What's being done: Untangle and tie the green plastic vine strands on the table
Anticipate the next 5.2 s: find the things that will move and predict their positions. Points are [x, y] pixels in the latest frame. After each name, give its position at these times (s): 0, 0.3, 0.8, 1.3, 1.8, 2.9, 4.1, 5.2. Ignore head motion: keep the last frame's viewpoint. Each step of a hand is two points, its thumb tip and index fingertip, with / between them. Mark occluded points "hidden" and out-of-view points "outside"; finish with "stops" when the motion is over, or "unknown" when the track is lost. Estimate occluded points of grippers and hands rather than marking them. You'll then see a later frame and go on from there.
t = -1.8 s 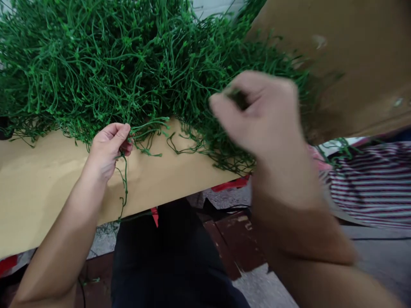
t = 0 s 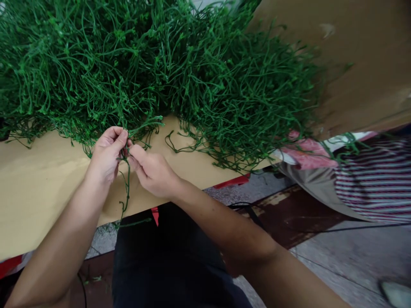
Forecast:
green plastic vine strand: [127, 161] [112, 164] [128, 156] [126, 156] [131, 160] [110, 174] [129, 163] [85, 171]
left hand: [131, 132]/[126, 136] [110, 124]/[103, 132] [143, 134]/[137, 140] [139, 129]/[133, 137] [145, 135]/[138, 144] [114, 118]/[114, 136] [151, 140]/[145, 149] [101, 138]/[89, 154]
right hand: [131, 156]/[131, 162] [118, 236]/[112, 239] [146, 138]/[152, 143] [145, 136]/[148, 140] [146, 155]/[154, 169] [128, 250]/[140, 253] [160, 117]/[164, 135] [295, 28]/[277, 77]

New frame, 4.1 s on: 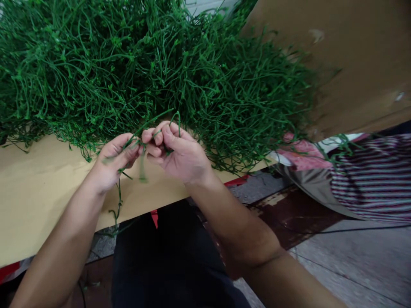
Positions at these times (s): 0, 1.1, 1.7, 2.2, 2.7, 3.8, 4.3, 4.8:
green plastic vine strand: [126, 168] [81, 177] [134, 160] [145, 160] [151, 163] hidden hidden hidden
tangled bunch of green plastic vines: hidden hidden hidden hidden hidden hidden [152, 134] [184, 179]
left hand: [148, 145]/[142, 154] [97, 145]/[85, 160] [166, 155]/[156, 161] [177, 163]/[158, 175] [182, 168]/[159, 180] [69, 238]/[87, 238] [145, 127]/[135, 86] [146, 120]/[132, 83]
right hand: [156, 122]/[160, 140] [284, 38]/[269, 83] [195, 103]/[212, 78] [167, 158]/[166, 154] [165, 166]/[167, 157] [135, 119]/[150, 117] [153, 119]/[164, 129] [188, 178]/[222, 192]

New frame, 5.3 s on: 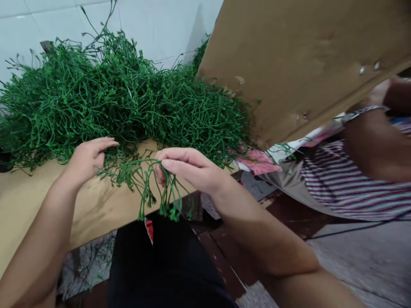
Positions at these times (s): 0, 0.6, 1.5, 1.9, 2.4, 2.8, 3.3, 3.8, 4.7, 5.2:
tangled bunch of green plastic vines: [143, 178] [125, 173] [126, 176] [123, 178] [126, 177] [123, 174] [115, 170] [117, 173] [116, 175] [117, 176]
left hand: [107, 152]/[119, 146] [126, 163]/[125, 163] [126, 165]/[122, 175] [124, 166]/[125, 171] [124, 166]/[125, 169] [119, 163]/[122, 166] [108, 154]/[110, 159] [114, 159]/[117, 163] [112, 155]/[112, 160] [115, 158]/[115, 162]
right hand: [157, 164]/[162, 177] [132, 155]/[141, 163] [136, 160]/[143, 167] [132, 170]/[140, 170] [135, 169]/[141, 173] [132, 182]/[141, 191] [137, 186]/[146, 181] [118, 169]/[132, 178] [128, 146]/[131, 160] [114, 165]/[128, 171]

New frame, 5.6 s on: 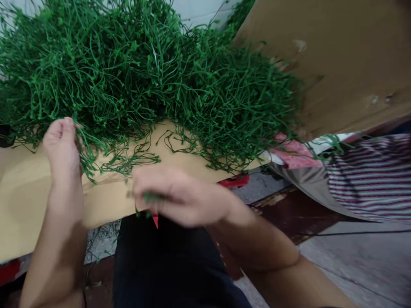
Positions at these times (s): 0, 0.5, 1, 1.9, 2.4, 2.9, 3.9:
tangled bunch of green plastic vines: [103, 157] [129, 157] [127, 159] [123, 155] [127, 163] [130, 160] [133, 160]
left hand: [71, 117]/[78, 126] [120, 126]/[121, 137] [128, 131]/[124, 140] [116, 122]/[114, 137] [130, 124]/[129, 135] [134, 127]/[130, 133] [133, 136]/[133, 139]
right hand: [138, 205]/[147, 216] [225, 73]/[244, 54] [130, 139]/[140, 148] [133, 194]/[136, 207] [119, 152]/[137, 146] [129, 139]/[147, 147] [143, 147]/[154, 152]

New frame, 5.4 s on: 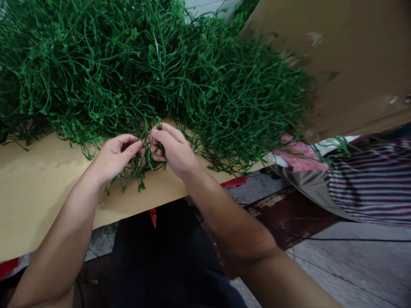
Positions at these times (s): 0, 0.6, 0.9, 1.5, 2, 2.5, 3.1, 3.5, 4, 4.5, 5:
tangled bunch of green plastic vines: [137, 163] [120, 159] [120, 160] [125, 160] [130, 159] [138, 161] [137, 159] [141, 158] [142, 161] [146, 161] [139, 170]
left hand: [148, 141]/[142, 147] [118, 128]/[116, 139] [101, 115]/[102, 132] [129, 122]/[127, 132] [135, 130]/[131, 137] [138, 134]/[138, 134] [138, 131]/[131, 145] [148, 140]/[139, 150] [144, 139]/[139, 152] [150, 143]/[144, 158] [132, 140]/[125, 160]
right hand: [147, 131]/[153, 137] [134, 160]/[145, 176] [200, 108]/[204, 126] [120, 155]/[128, 158] [138, 133]/[141, 144] [139, 138]/[144, 150] [143, 135]/[146, 142] [140, 142]/[143, 141] [137, 144]/[147, 154] [145, 140]/[147, 153] [164, 122]/[166, 144]

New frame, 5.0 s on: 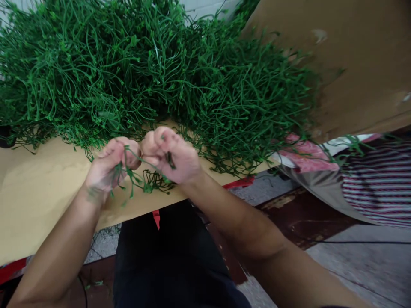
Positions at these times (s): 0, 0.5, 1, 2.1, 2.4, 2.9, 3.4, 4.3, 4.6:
tangled bunch of green plastic vines: [140, 173] [145, 168] [150, 168] [142, 181] [147, 182] [147, 182] [151, 179] [152, 180] [154, 182]
left hand: [132, 145]/[126, 163] [147, 138]/[139, 148] [154, 144]/[143, 155] [137, 136]/[130, 155] [137, 132]/[137, 148] [141, 135]/[137, 146] [148, 139]/[143, 145] [149, 139]/[138, 146] [148, 138]/[139, 153]
right hand: [163, 126]/[167, 147] [134, 150]/[146, 147] [145, 145]/[151, 147] [160, 115]/[165, 140] [132, 157]/[147, 161] [140, 152]/[153, 167] [162, 123]/[160, 144] [139, 148]/[150, 153] [142, 146]/[151, 150]

